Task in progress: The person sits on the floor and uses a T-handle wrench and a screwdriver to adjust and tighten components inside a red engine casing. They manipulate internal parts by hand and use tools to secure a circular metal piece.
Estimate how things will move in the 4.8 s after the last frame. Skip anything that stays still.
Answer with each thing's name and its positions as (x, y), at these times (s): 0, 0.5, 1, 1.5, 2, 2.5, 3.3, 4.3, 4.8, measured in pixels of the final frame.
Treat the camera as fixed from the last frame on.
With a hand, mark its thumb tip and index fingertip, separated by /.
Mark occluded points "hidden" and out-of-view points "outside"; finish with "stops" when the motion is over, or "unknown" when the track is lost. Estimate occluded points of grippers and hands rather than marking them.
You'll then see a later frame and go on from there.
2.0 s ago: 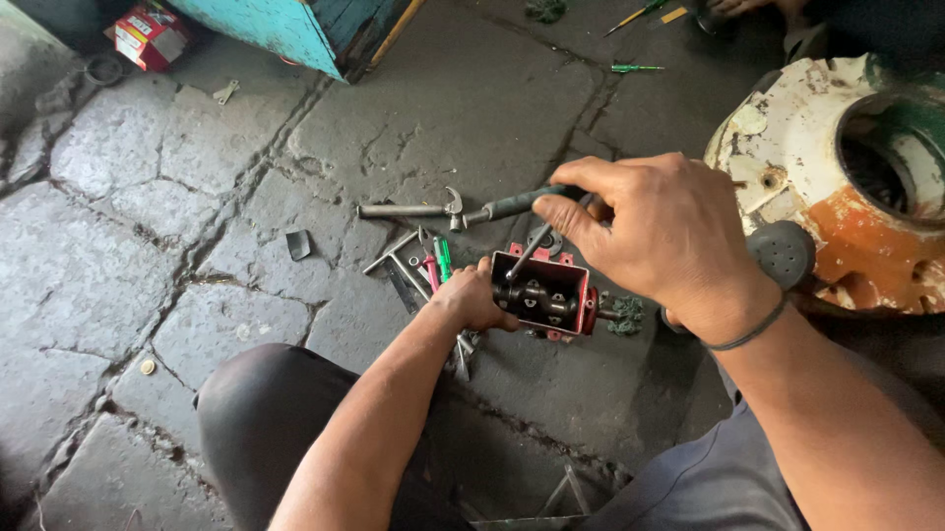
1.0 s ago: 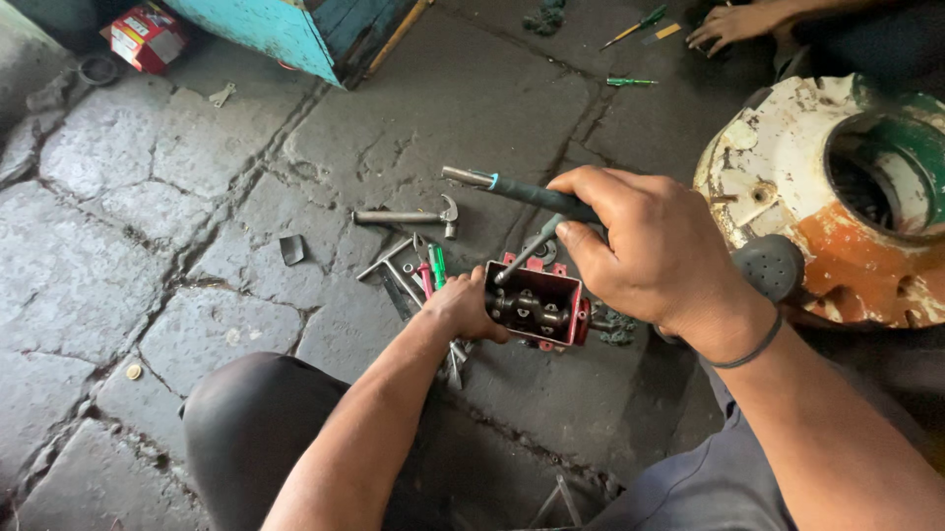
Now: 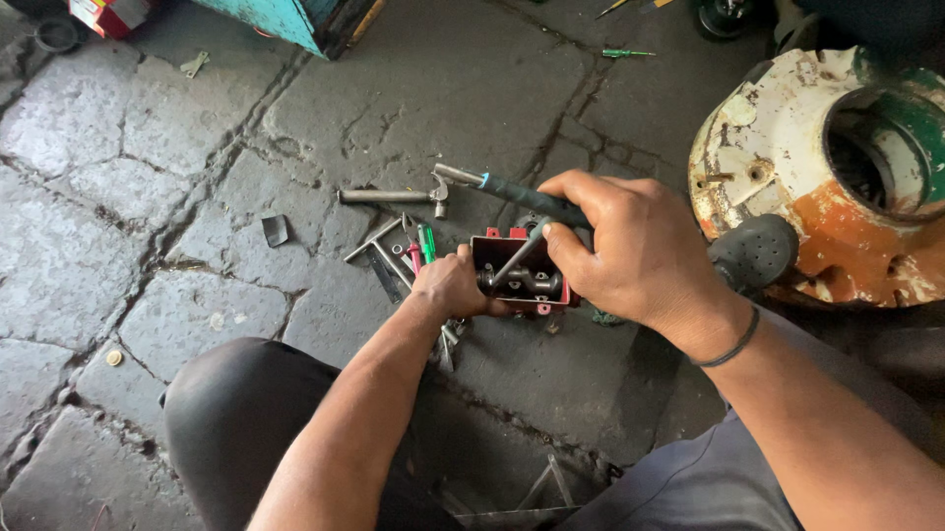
T-handle wrench with blue grip: (543, 215) (547, 214) (510, 179) (450, 254) (520, 178) (512, 173) (519, 243) (540, 214) (520, 204)
red engine casing: (520, 271) (520, 272) (511, 270) (506, 296) (526, 273) (528, 273) (537, 294) (530, 274) (521, 271)
right hand: (552, 224)/(547, 202) (547, 223)/(545, 193) (513, 185)/(527, 153) (435, 256)/(488, 241) (509, 187)/(554, 178) (519, 168)/(544, 176) (492, 213)/(549, 224) (510, 164)/(507, 207) (503, 202)/(486, 169)

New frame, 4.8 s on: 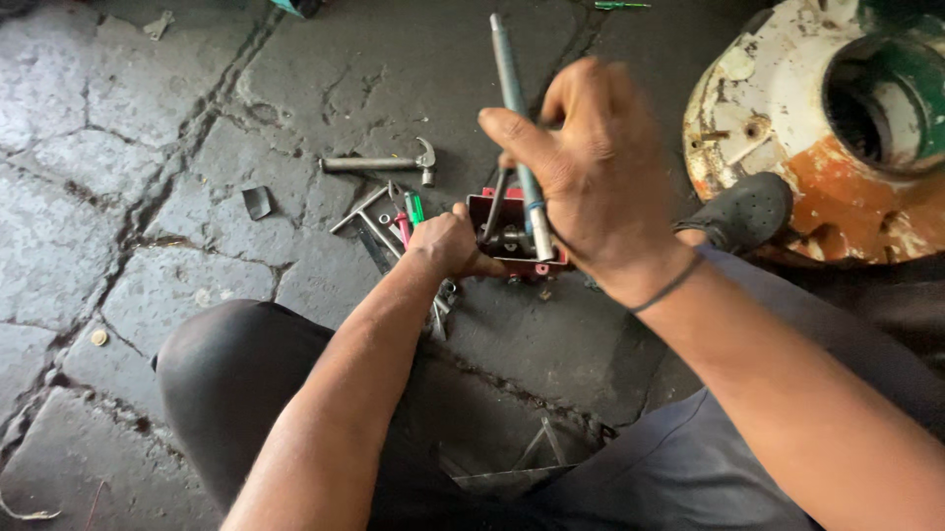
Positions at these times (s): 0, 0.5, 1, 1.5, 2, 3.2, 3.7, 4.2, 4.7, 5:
T-handle wrench with blue grip: (517, 148) (594, 76) (545, 324) (508, 333) stops
right hand: (499, 150)/(480, 113) (652, 26)/(587, 15) (531, 346)/(534, 347) (493, 282)/(505, 279) (488, 263)/(493, 248) stops

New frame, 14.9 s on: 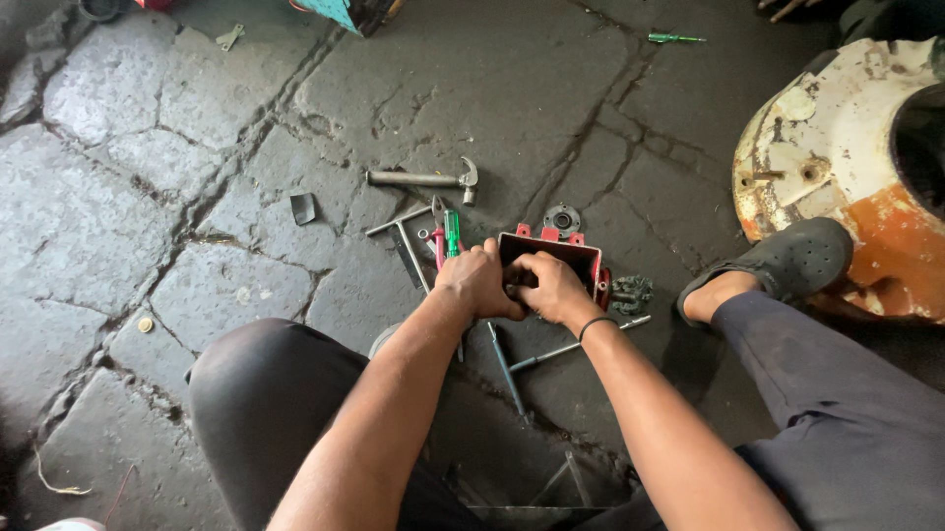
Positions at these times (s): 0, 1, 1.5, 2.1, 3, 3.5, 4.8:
right hand: (511, 292)/(510, 276) (511, 290)/(507, 276) (514, 293)/(518, 277) (519, 293)/(514, 282) (524, 293)/(516, 279) (528, 259)/(523, 253) (517, 266)/(517, 250)

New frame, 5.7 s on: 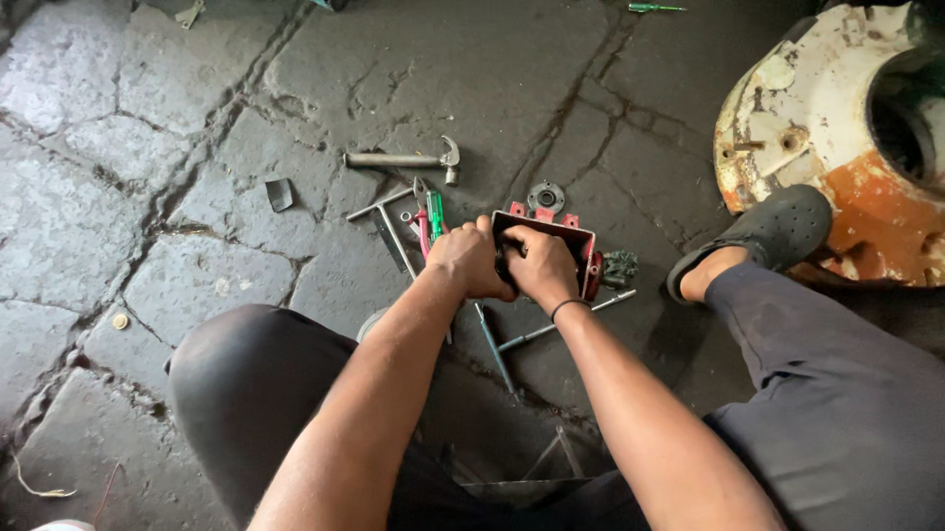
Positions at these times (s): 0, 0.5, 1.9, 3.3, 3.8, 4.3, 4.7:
right hand: (505, 246)/(504, 233) (504, 246)/(503, 231) (500, 250)/(508, 242) (508, 256)/(507, 244) (506, 255)/(512, 248) (504, 258)/(519, 250) (506, 258)/(511, 242)

